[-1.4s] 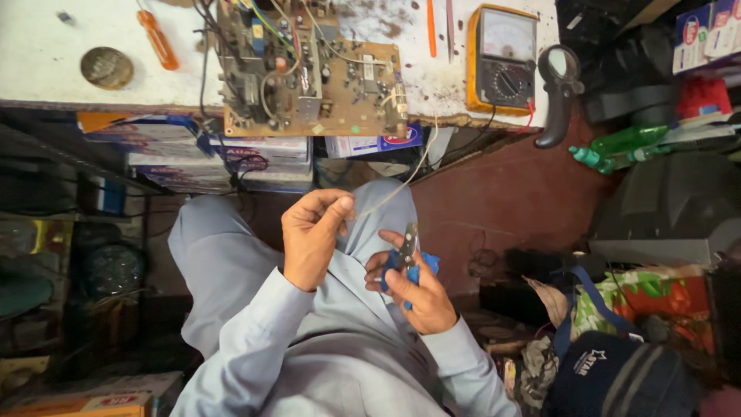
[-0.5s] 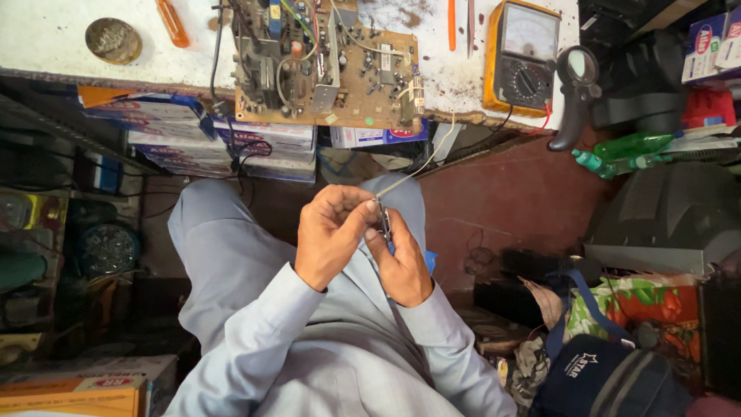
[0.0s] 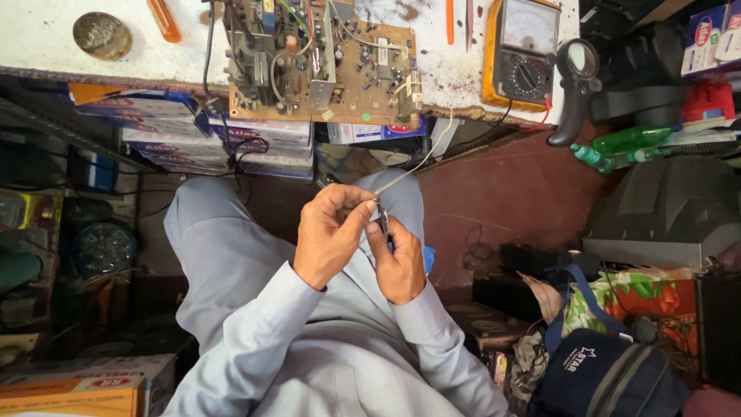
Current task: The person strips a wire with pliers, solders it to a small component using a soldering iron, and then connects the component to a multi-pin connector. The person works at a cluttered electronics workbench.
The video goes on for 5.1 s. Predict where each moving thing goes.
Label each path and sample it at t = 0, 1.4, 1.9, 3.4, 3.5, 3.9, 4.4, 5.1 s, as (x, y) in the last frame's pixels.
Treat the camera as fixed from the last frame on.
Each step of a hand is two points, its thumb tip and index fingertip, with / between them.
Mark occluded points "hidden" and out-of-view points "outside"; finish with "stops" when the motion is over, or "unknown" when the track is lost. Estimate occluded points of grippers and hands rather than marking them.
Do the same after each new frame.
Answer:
blue-handled wire stripper pliers: (384, 225) (380, 222) (376, 231) (380, 231) (380, 231) (447, 216) (406, 225) (395, 214)
left hand: (371, 205)/(370, 200) (362, 210)/(364, 208) (361, 211)/(362, 211) (360, 212)/(365, 208) (362, 220)/(370, 205) (334, 198)/(341, 193) (351, 203)/(349, 202) (361, 211)/(357, 209)
right hand: (369, 225)/(370, 235) (375, 229)/(361, 223) (362, 231)/(357, 233) (366, 229)/(377, 236) (364, 228)/(371, 238) (432, 208)/(427, 207) (386, 221)/(384, 205) (372, 207)/(377, 207)

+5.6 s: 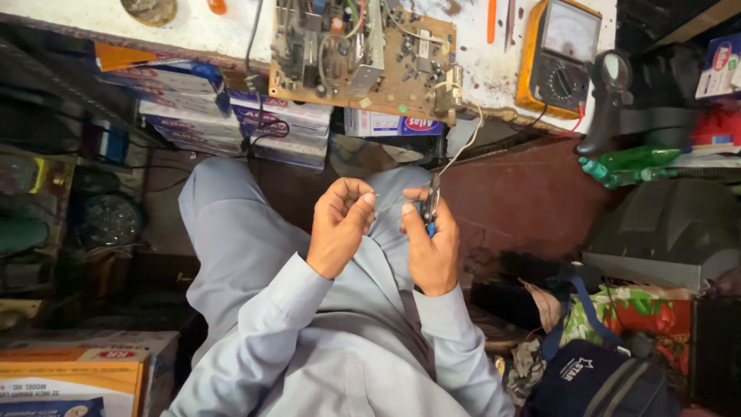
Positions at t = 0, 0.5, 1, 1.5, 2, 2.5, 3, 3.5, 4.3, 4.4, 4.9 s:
blue-handled wire stripper pliers: (430, 212) (277, 148) outside outside stops
thin grey wire: (449, 163) (449, 158) (469, 145) (459, 163) (474, 142) (329, 192) (246, 138) (258, 119) (275, 90) (278, 86) (246, 81)
small round flux tin: (149, 7) (149, 7) (149, 7) (149, 7) (388, 157) (369, 164) (153, 29) (168, 8) stops
yellow soldering iron: hidden outside outside outside outside outside outside outside outside outside (281, 57)
left hand: (371, 194)/(370, 194) (362, 200)/(366, 193) (373, 208)/(378, 200) (368, 181)/(371, 168) (345, 181)/(347, 182) (311, 170)/(313, 173) (188, 112)/(200, 120) (209, 58)/(215, 64) (191, 45)/(184, 48) (184, 40)/(178, 43) (177, 34)/(169, 32)
right hand: (406, 206)/(406, 195) (282, 170)/(271, 122) outside (177, 31)/outside (367, 177)/(409, 106) (346, 185)/(397, 119) (166, 41)/outside (38, 23)/outside outside outside (297, 61)/(290, 58)

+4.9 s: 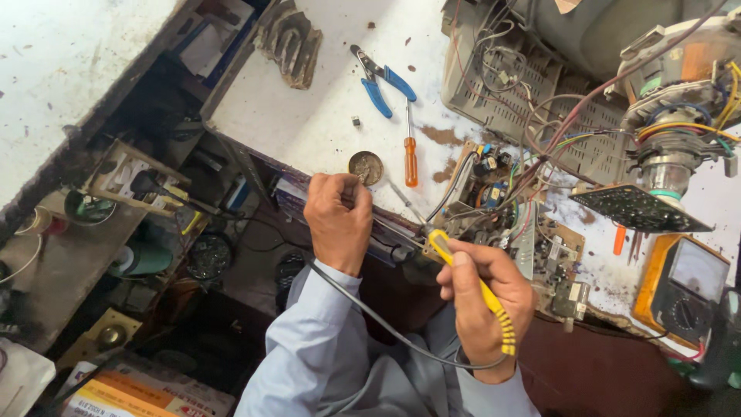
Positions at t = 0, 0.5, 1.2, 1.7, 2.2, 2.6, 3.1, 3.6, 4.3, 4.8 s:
thin grey wire: (399, 235) (396, 234) (397, 234) (398, 241) (394, 234) (393, 234) (390, 232) (397, 252) (416, 283) (408, 270)
yellow soldering iron: (454, 258) (438, 252) (445, 250) (449, 256) (443, 256) (435, 250) (432, 248) (434, 245) (439, 230) (433, 249)
left hand: (361, 184)/(357, 182) (361, 185)/(359, 183) (363, 189)/(356, 179) (361, 192)/(354, 185) (364, 190)/(360, 185) (368, 186)/(362, 185) (365, 187)/(359, 184) (362, 205)/(356, 197) (392, 232)/(361, 183) (382, 219)/(347, 159)
right hand: (462, 257)/(453, 248) (443, 239)/(431, 239) (452, 240)/(439, 237) (459, 248)/(448, 245) (451, 246)/(440, 244) (442, 239)/(431, 243) (441, 237)/(428, 240) (443, 233)/(433, 237) (451, 216)/(441, 224) (445, 237)/(436, 245)

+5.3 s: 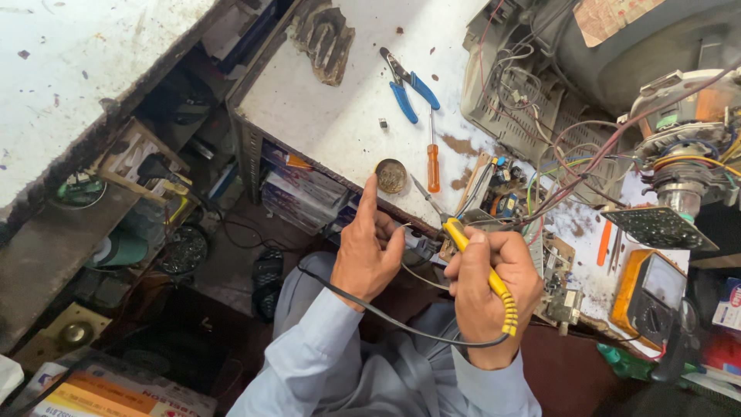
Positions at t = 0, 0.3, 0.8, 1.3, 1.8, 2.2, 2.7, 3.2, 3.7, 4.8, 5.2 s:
thin grey wire: (426, 281) (424, 280) (422, 278) (418, 278) (418, 279) (438, 283) (475, 330) (473, 346) (477, 349) (477, 354) (478, 356)
yellow soldering iron: (468, 248) (461, 245) (458, 242) (452, 240) (452, 242) (495, 277) (528, 386) (509, 411) outside outside outside
left hand: (401, 231)/(368, 174) (401, 234)/(373, 174) (401, 232)/(373, 172) (401, 235)/(374, 174) (401, 236)/(373, 174) (401, 234)/(382, 190) (409, 275)/(410, 265) (410, 295)/(411, 293) (416, 298)/(416, 295) (416, 301)/(410, 305) (417, 301)/(411, 304)
right hand: (477, 232)/(464, 240) (469, 229)/(458, 236) (463, 226)/(455, 234) (456, 224)/(451, 228) (458, 228)/(451, 232) (521, 280)/(500, 260) (533, 390)/(533, 368) (508, 414)/(509, 385) outside/(497, 399) outside/(482, 396) outside/(481, 394)

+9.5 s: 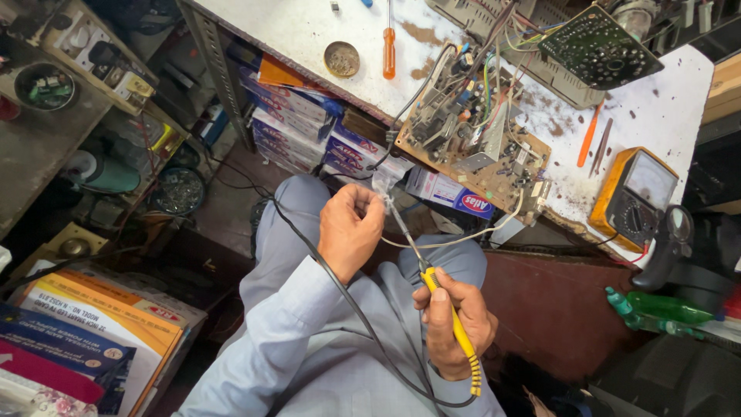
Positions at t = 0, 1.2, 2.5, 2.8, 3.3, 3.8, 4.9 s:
thin grey wire: (446, 244) (446, 244) (447, 243) (446, 243) (446, 243) (445, 244) (386, 130)
yellow soldering iron: (439, 297) (440, 297) (444, 296) (444, 296) (446, 298) (443, 298) (430, 184)
left hand: (379, 198)/(375, 204) (379, 197)/(375, 204) (378, 197)/(376, 204) (378, 197)/(375, 205) (377, 197)/(375, 205) (377, 199)/(374, 205) (340, 68)/(337, 74)
right hand: (441, 291)/(436, 273) (444, 291)/(438, 274) (449, 289)/(441, 275) (449, 289)/(441, 275) (451, 291)/(442, 278) (449, 290)/(440, 277) (435, 176)/(428, 163)

